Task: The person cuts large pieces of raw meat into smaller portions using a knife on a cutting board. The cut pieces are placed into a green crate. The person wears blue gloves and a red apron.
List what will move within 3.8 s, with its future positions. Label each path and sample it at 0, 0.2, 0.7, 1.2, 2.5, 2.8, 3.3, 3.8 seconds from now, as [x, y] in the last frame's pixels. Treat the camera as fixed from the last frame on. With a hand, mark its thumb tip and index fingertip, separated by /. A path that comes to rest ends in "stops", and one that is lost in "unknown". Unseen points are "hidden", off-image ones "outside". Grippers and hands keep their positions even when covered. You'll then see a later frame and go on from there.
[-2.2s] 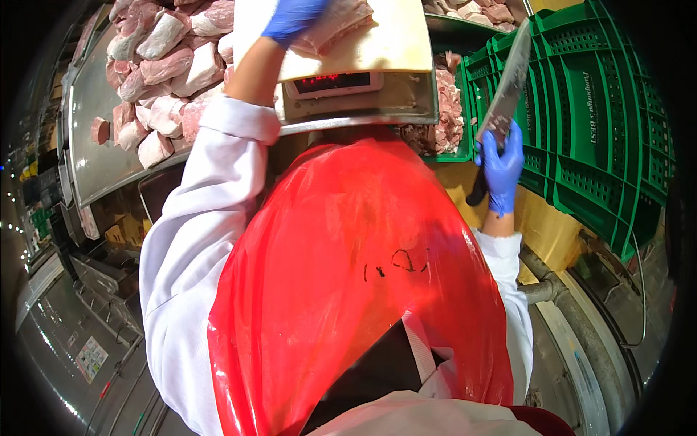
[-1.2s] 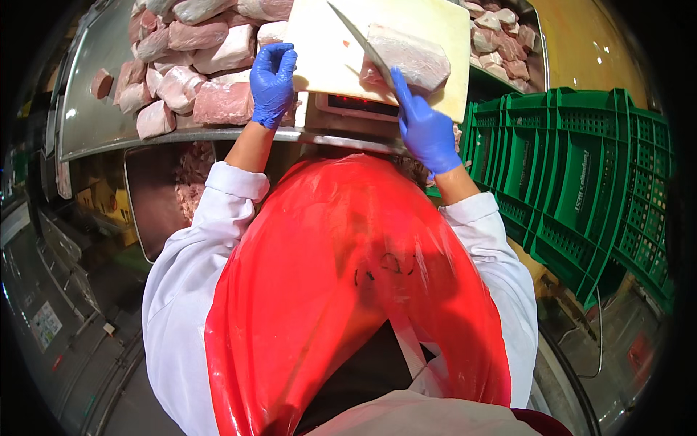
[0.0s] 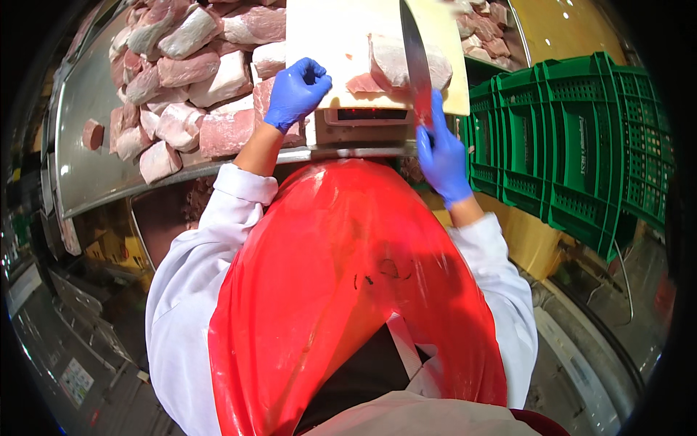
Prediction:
large kitchen knife with black handle: [418, 71] [392, 52] [401, 153] [395, 23] [381, 88] [399, 59] [389, 113] [384, 25]
thin pink pork slice: hidden hidden hidden [373, 52] [378, 68] [361, 51] [361, 60] [372, 55]
left hand: [328, 78]/[322, 78] [322, 53]/[315, 57] [387, 65]/[375, 57] [368, 56]/[365, 54] [365, 44]/[359, 37] [374, 89]/[372, 78] [351, 70]/[348, 65] [363, 70]/[371, 58]
right hand: [423, 129]/[436, 91] [388, 97]/[405, 63] [393, 205]/[411, 171] [380, 53]/[414, 25] [392, 169]/[397, 116] [400, 118]/[405, 74] [405, 187]/[402, 138] [371, 61]/[398, 36]

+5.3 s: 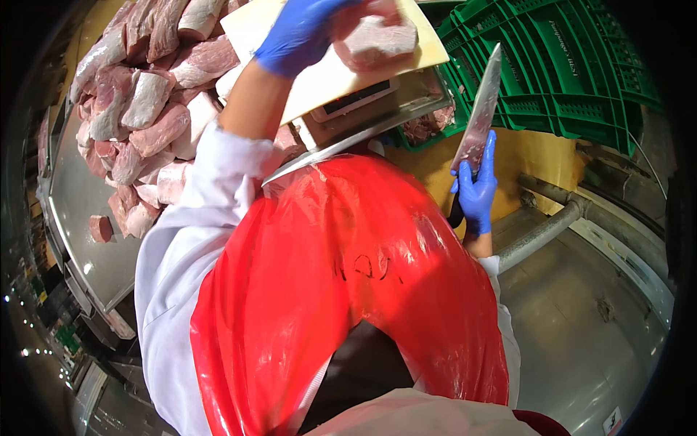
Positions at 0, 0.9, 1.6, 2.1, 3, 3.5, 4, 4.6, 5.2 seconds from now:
large kitchen knife with black handle: [480, 118] [504, 84] [504, 74] [480, 60] [483, 59] [379, 41] [331, 53] [428, 79] [368, 73]
rectangular pork loin block with fat cap: [283, 142] [283, 142] [273, 133] [266, 127] [360, 36] stops
left hand: outside/[362, 2] [367, 44]/outside outside [271, 111]/[230, 124] [303, 59]/[289, 41] [306, 72]/[273, 53] [249, 114]/[226, 106] [362, 74]/[349, 64] [326, 89]/[325, 85]
right hand: [464, 163]/[491, 134] [499, 118]/[514, 90] [498, 111]/[513, 84] [483, 99]/[490, 66] [489, 109]/[497, 74] [409, 75]/[397, 35] [391, 68]/[363, 51] [462, 103]/[447, 79] [432, 91]/[396, 74]

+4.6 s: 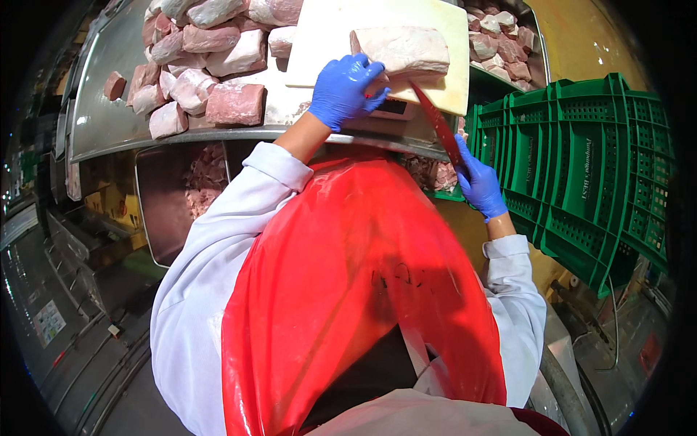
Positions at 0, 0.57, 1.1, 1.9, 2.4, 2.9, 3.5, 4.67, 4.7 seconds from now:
large kitchen knife with black handle: [438, 122] [388, 87] [397, 36] [430, 118] [379, 8] [383, 59] [367, 40] [387, 111] [387, 111]
thin pink pork slice with fat edge: hidden hidden [362, 72] [362, 78] [357, 68] [369, 77] [358, 77] [347, 51] [346, 49]
left hand: [379, 82]/[373, 67] [346, 80]/[347, 76] [336, 99]/[347, 83] [367, 49]/[358, 44] [348, 51]/[347, 52] [369, 38]/[361, 35] [358, 50]/[354, 47] [326, 55]/[328, 46] [327, 53]/[329, 43]
right hand: [457, 160]/[454, 129] [435, 134]/[410, 99] [400, 89]/[415, 50] [405, 169]/[436, 137] [369, 55]/[397, 20] [362, 110]/[396, 69] [366, 83]/[383, 53] [410, 180]/[402, 135] [407, 177]/[403, 132]

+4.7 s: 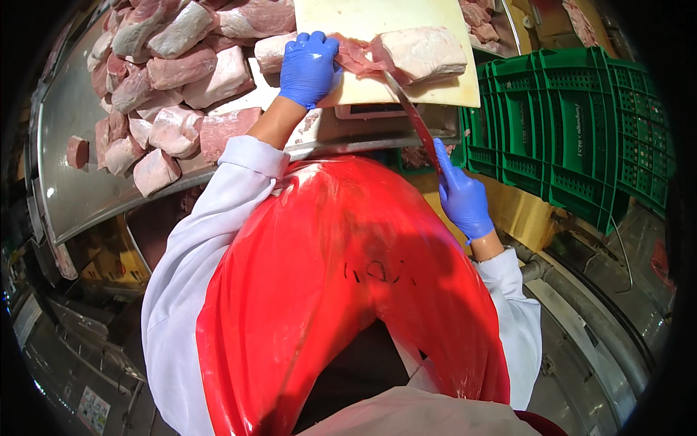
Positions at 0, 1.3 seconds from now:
large kitchen knife with black handle: [414, 117] [464, 143]
left hand: [337, 63]/[339, 52] [449, 12]/[437, 12]
right hand: [443, 176]/[438, 138] [448, 186]/[472, 158]

